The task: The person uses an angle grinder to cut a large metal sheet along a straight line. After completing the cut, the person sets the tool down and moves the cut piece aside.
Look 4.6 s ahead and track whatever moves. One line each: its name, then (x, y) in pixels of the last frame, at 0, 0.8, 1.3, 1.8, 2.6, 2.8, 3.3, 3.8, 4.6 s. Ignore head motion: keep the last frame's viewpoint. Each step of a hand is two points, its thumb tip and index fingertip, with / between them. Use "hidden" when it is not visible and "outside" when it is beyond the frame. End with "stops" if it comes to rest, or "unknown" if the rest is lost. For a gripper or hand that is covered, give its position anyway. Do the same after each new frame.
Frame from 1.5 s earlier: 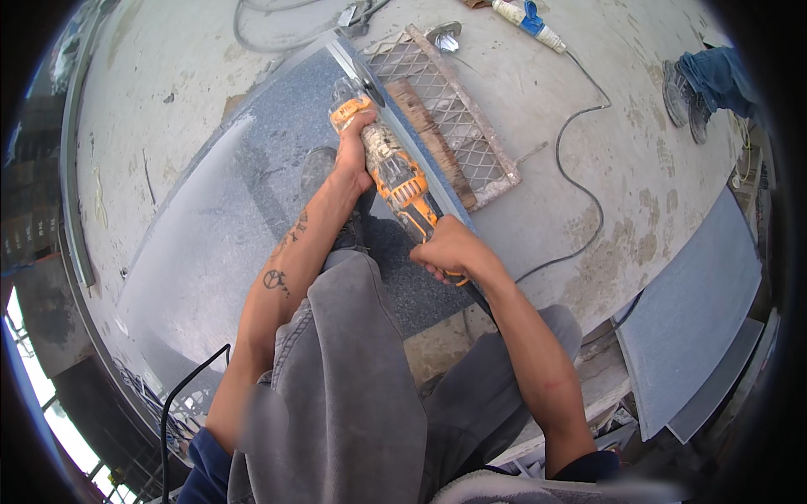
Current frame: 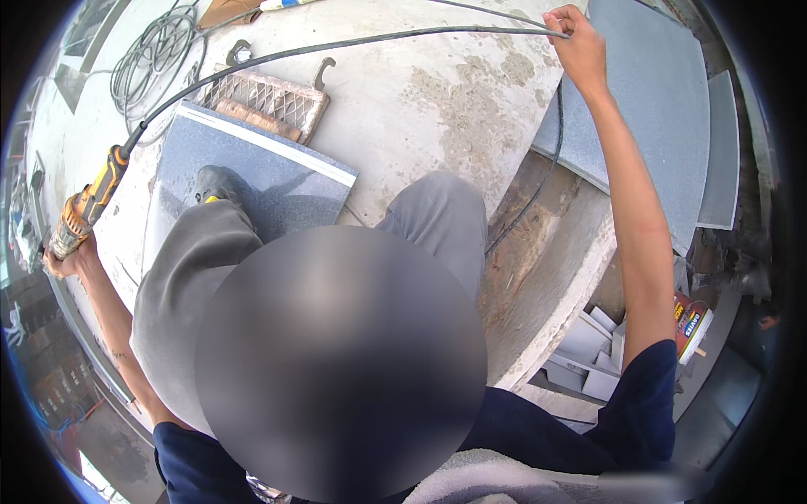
orange corded angle grinder: (88, 207) (185, 178) (206, 167) (226, 165) (234, 157) (235, 155) (236, 153) stops
left hand: (60, 259)/(60, 220) (149, 194)/(163, 175) (171, 146)/(187, 142) (195, 140)/(212, 138) (205, 134)/(221, 132) (205, 134)/(221, 131) (208, 133)/(223, 130) stops
right hand: (544, 13)/(553, 18) (254, 174)/(260, 134) (263, 209)/(273, 200) (277, 209)/(284, 207) (279, 201)/(288, 197) (279, 199)/(287, 196) (281, 196)/(288, 194) (282, 192)/(290, 188) (275, 188)/(281, 186)

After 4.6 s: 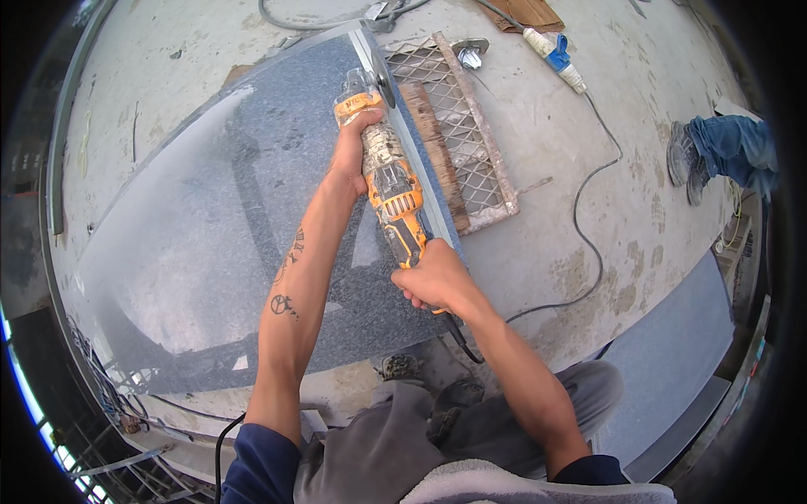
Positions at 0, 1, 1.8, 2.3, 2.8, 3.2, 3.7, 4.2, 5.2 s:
right hand: (401, 278)/(409, 282) (406, 271)/(413, 276) (409, 281)/(418, 287) (410, 281)/(419, 288) (405, 279)/(413, 283) (406, 276)/(413, 280) (410, 281)/(417, 287) (413, 288)/(421, 292) (404, 268)/(411, 274)

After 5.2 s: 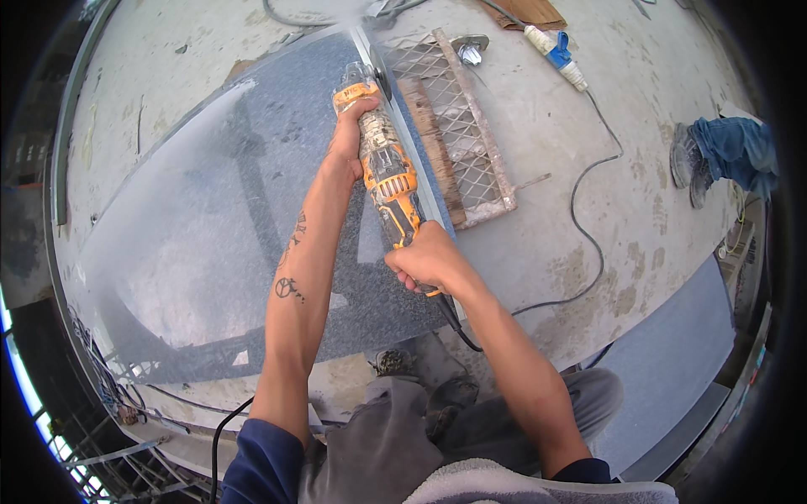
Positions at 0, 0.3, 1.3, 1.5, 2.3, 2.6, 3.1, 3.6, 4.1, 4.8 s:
orange corded angle grinder: (383, 161) (393, 183) (395, 190) (395, 191) (399, 204) (401, 206) (403, 213) (406, 219) (406, 225) (398, 205)
left hand: (375, 99)/(387, 109) (382, 117)/(392, 122) (383, 122)/(393, 132) (383, 123)/(394, 133) (388, 136)/(397, 141) (388, 138)/(399, 145) (392, 147)/(401, 148) (394, 151)/(404, 158) (398, 160)/(404, 161) (389, 137)/(399, 145)
right hand: (396, 263)/(403, 269) (402, 283)/(410, 286) (407, 289)/(415, 294) (406, 291)/(416, 296) (409, 302)/(419, 308) (410, 305)/(420, 311) (412, 310)/(423, 316) (416, 316)/(424, 322) (416, 320)/(426, 327) (410, 306)/(420, 312)

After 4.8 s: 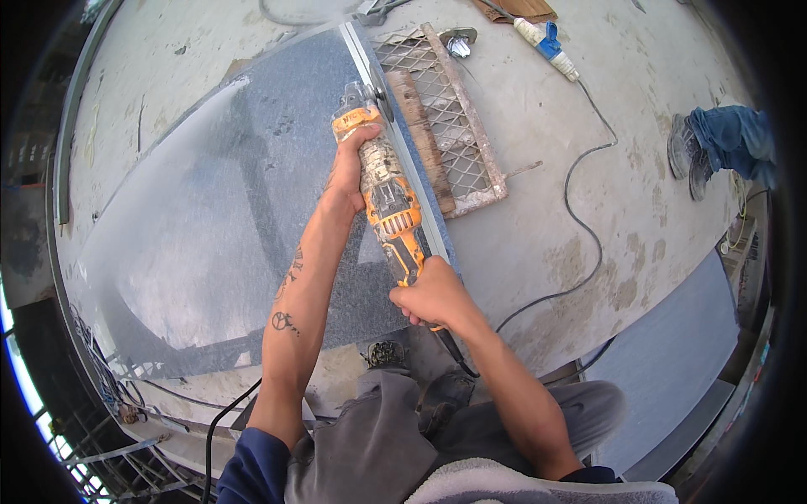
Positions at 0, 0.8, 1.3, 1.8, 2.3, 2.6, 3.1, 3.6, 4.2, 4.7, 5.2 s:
orange corded angle grinder: (386, 193) (377, 156) (378, 157) (377, 158) (378, 162) (387, 190) (389, 191) (391, 197) (390, 192) (394, 200) (396, 210)
left hand: (376, 126)/(388, 135) (368, 99)/(379, 108) (368, 104)/(376, 109) (370, 105)/(377, 113) (369, 105)/(380, 113) (374, 123)/(386, 129) (377, 128)/(386, 130) (379, 131)/(388, 132) (379, 127)/(388, 131) (381, 134)/(392, 141) (383, 142)/(393, 147)
right hand: (399, 294)/(409, 301) (389, 259)/(397, 265) (390, 262)/(398, 268) (389, 262)/(397, 268) (391, 263)/(399, 269) (399, 285)/(407, 290) (401, 289)/(408, 292) (405, 296)/(410, 299) (403, 291)/(410, 296) (405, 300)/(412, 304) (409, 310)/(415, 315)

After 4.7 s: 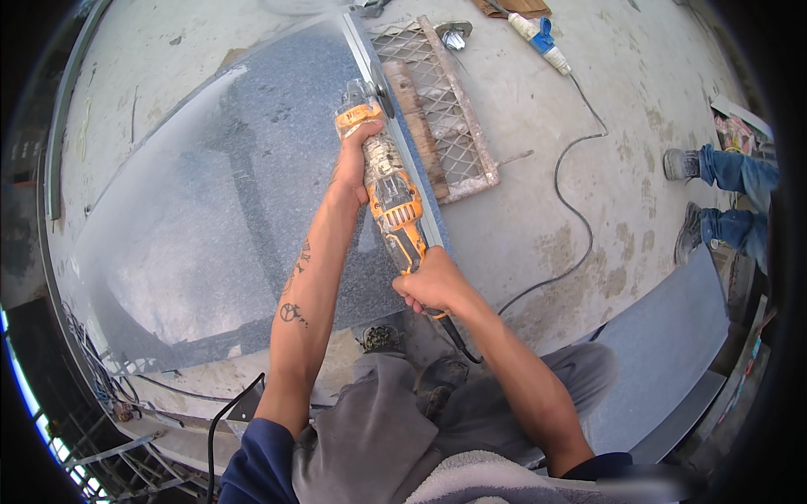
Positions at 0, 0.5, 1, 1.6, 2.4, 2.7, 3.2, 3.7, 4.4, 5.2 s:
orange corded angle grinder: (390, 185) (392, 195) (391, 195) (391, 186) (389, 184) (392, 199) (394, 208) (393, 198) (395, 203) (398, 218)
left hand: (377, 121)/(387, 128) (380, 129)/(388, 134) (378, 128)/(389, 135) (377, 122)/(387, 130) (375, 119)/(386, 129) (380, 133)/(389, 141) (379, 140)/(391, 147) (379, 130)/(388, 138) (381, 137)/(391, 146) (385, 150)/(394, 157)
right hand: (401, 283)/(407, 287) (405, 293)/(411, 298) (403, 292)/(410, 297) (401, 286)/(408, 291) (400, 283)/(407, 288) (406, 297)/(414, 302) (406, 304)/(415, 311) (404, 294)/(411, 301) (404, 300)/(414, 307) (409, 312)/(417, 319)

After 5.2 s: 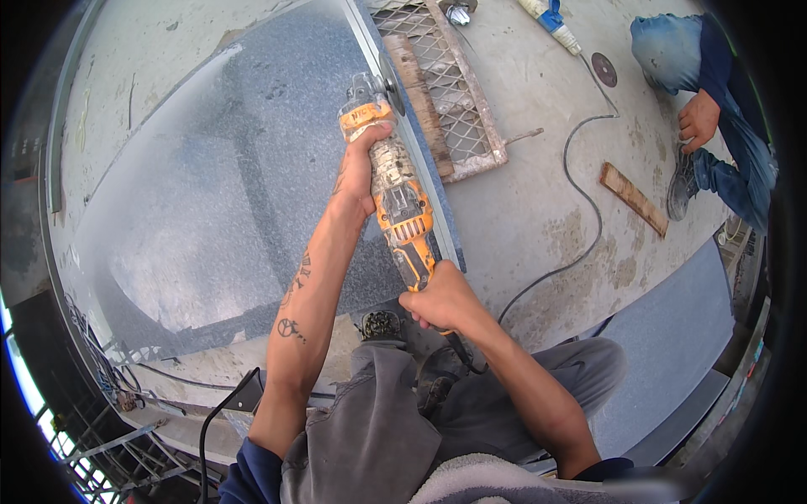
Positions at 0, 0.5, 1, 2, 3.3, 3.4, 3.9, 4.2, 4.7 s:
orange corded angle grinder: (398, 197) (402, 205) (405, 213) (400, 194) (391, 170) (390, 171) (391, 167) (404, 206) (404, 209)
left hand: (385, 124)/(396, 133) (388, 133)/(400, 143) (391, 140)/(402, 149) (384, 121)/(394, 129) (380, 107)/(391, 115) (379, 105)/(389, 114) (380, 101)/(390, 112) (391, 134)/(398, 137) (390, 138)/(398, 140)
right hand: (410, 298)/(419, 305) (413, 305)/(421, 312) (416, 311)/(425, 318) (409, 295)/(419, 303) (403, 276)/(412, 283) (402, 275)/(411, 282) (402, 271)/(410, 277) (412, 306)/(422, 314) (413, 308)/(421, 314)

